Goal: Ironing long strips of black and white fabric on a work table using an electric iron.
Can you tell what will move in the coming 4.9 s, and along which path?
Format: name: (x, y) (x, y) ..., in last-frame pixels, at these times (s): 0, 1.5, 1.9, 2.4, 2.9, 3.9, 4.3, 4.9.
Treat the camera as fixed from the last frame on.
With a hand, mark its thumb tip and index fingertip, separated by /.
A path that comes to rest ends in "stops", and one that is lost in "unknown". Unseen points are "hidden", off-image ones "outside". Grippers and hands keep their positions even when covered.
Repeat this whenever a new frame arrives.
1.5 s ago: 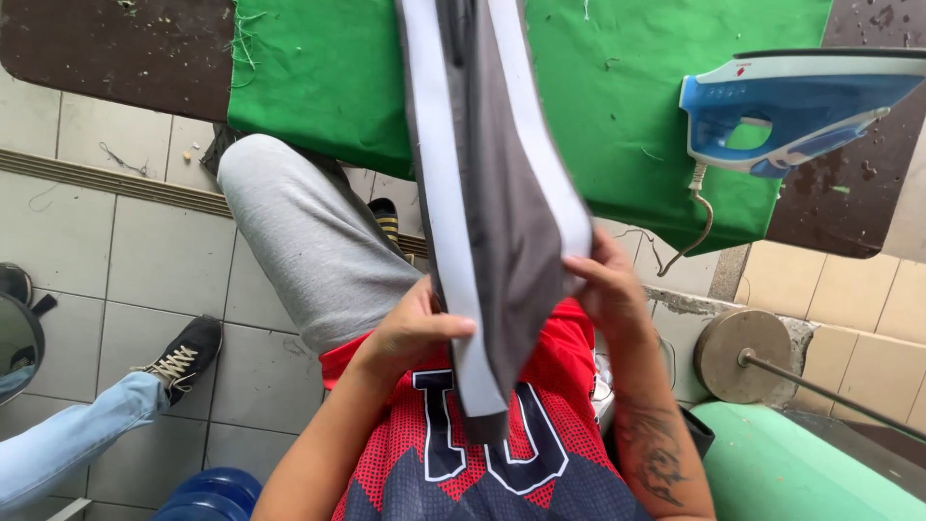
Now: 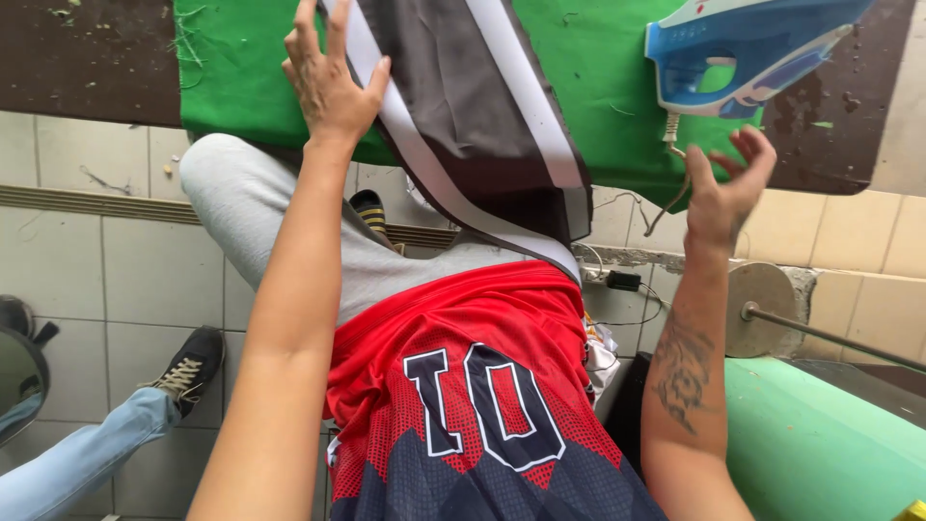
dark gray fabric with white strips: (463, 87) (434, 81) (435, 74) (413, 47) (424, 39) (421, 42) (417, 31) (415, 27)
blue and white electric iron: (750, 52) (557, 144) (560, 138) (560, 137) (561, 138) (539, 100) (522, 69) (513, 51)
left hand: (388, 63)/outside (377, 59)/(348, 20) (378, 59)/(353, 12) (327, 27)/outside (382, 37)/outside (346, 7)/outside stops
right hand: (692, 147)/(742, 129) (566, 146)/(576, 148) (568, 139)/(579, 141) (568, 135)/(573, 138) (561, 133)/(574, 132) (537, 94)/(551, 94) (521, 62)/(532, 62) (512, 44)/(522, 44)

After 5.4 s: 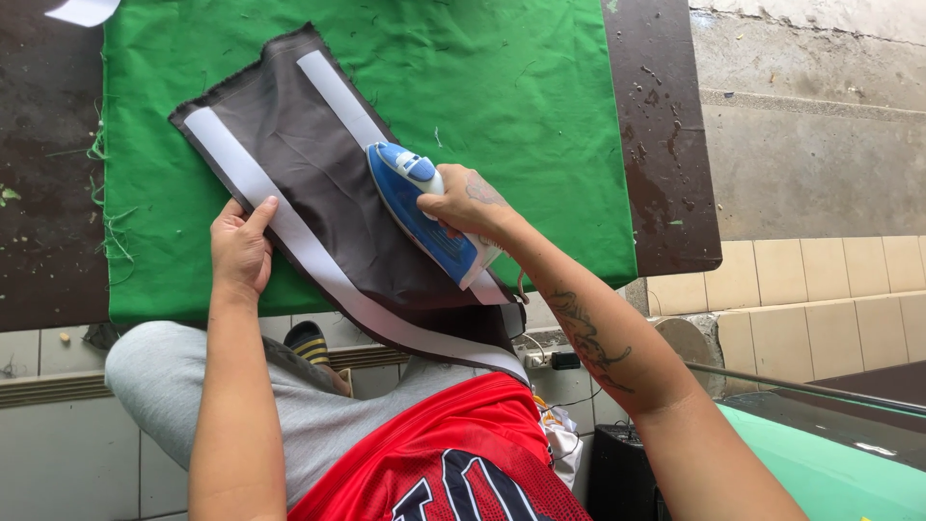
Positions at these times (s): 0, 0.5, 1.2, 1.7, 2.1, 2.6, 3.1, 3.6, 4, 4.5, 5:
dark gray fabric with white strips: (347, 205) (337, 220) (332, 222) (331, 216) (328, 217) (322, 204) (306, 191) (291, 188) (288, 190) (318, 217) (341, 249)
blue and white electric iron: (427, 211) (417, 200) (389, 168) (374, 147) (366, 133) (343, 113) (328, 95) (319, 93) (331, 97) (411, 148) (471, 281)
left hand: (274, 194)/(265, 186) (277, 196)/(267, 187) (274, 199)/(264, 188) (268, 201)/(257, 187) (267, 201)/(257, 187) (259, 202)/(255, 197) (248, 198)/(249, 196) (237, 196)/(243, 188) (252, 203)/(248, 213) (275, 213)/(238, 194) (271, 218)/(226, 194)
right hand: (421, 206)/(431, 204) (412, 193)/(422, 193) (384, 158)/(393, 162) (368, 137)/(378, 141) (358, 124)/(370, 129) (344, 101)/(353, 108) (325, 82)/(334, 92) (316, 70)/(325, 78) (315, 59)/(329, 75) (415, 141)/(429, 149) (473, 277)/(487, 282)

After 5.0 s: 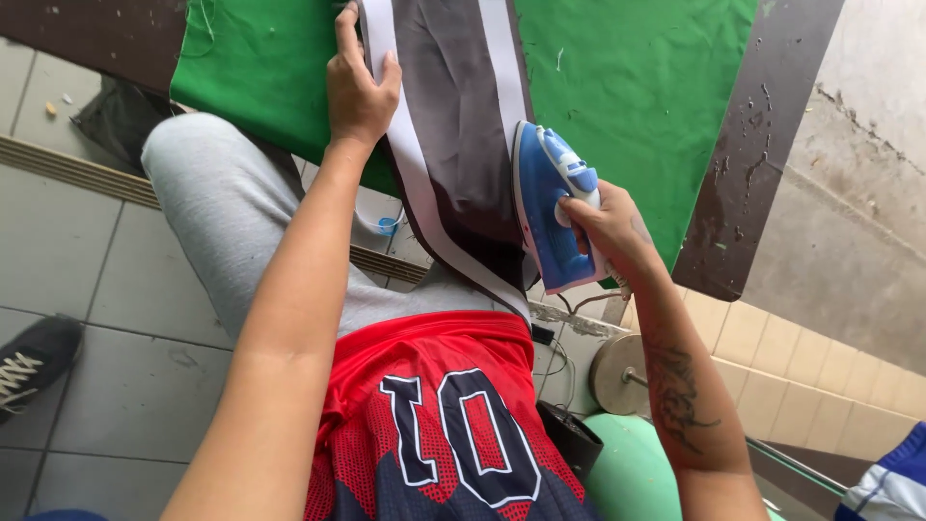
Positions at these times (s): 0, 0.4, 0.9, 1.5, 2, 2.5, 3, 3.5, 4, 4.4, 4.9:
dark gray fabric with white strips: (451, 119) (454, 115) (452, 104) (459, 117) (445, 111) (438, 104) (442, 68) (439, 57) (444, 83) (469, 113) (358, 56)
blue and white electric iron: (560, 207) (554, 179) (543, 118) (594, 140) (543, 178) (524, 72) outside outside (580, 2) (623, 300) (595, 308)
left hand: (385, 55)/(357, 4) (383, 55)/(359, 10) (381, 49)/(354, 2) (377, 52)/(355, 6) (376, 59)/(354, 14) (379, 53)/(354, 8) (384, 55)/(353, 5) (386, 57)/(353, 13) (396, 45)/(362, 7) (443, 14)/outside outside
right hand: (564, 204)/(576, 214) (559, 172)/(569, 182) (546, 106)/(555, 121) (590, 136)/(602, 150) (545, 161)/(557, 183) (520, 46)/(532, 69) outside outside outside/(585, 26) (621, 305)/(616, 320) (591, 318)/(594, 330)

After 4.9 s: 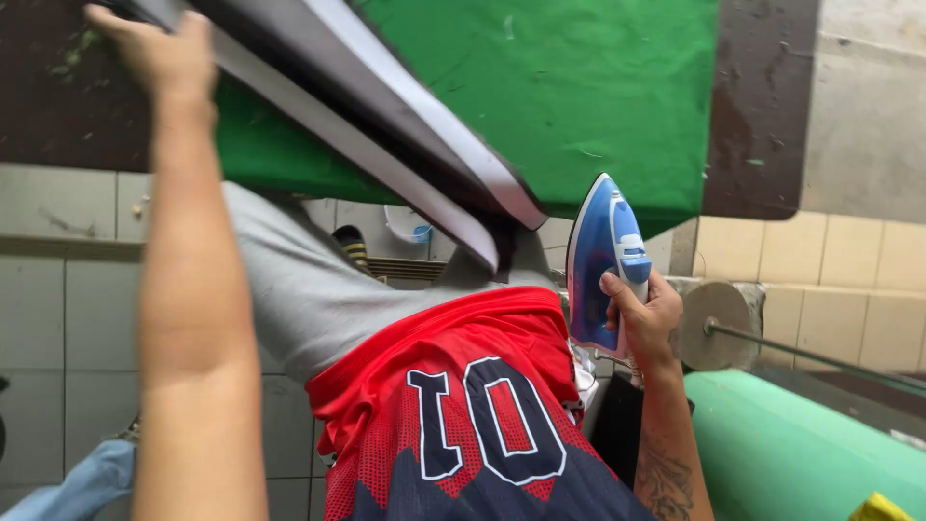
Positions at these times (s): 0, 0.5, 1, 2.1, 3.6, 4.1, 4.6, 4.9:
dark gray fabric with white strips: (344, 94) (374, 127) (359, 156) (346, 150) (295, 92) (318, 77) stops
blue and white electric iron: (608, 266) (537, 221) (520, 243) (458, 169) (496, 210) (596, 231) (611, 273) (628, 264)
left hand: (189, 13)/(86, 9) (443, 209)/(439, 221) (399, 250)/(406, 267) (387, 260)/(393, 274) (402, 277)/(397, 290) (386, 266)/(374, 247) (609, 309)/(620, 271) (632, 294)/(632, 269)
right hand: (604, 278)/(612, 288) (536, 230)/(555, 244) (516, 250)/(534, 259) (452, 164)/(468, 171) (493, 201)/(502, 209) (596, 255)/(608, 263) (665, 268)/(628, 246) (700, 267)/(667, 243)

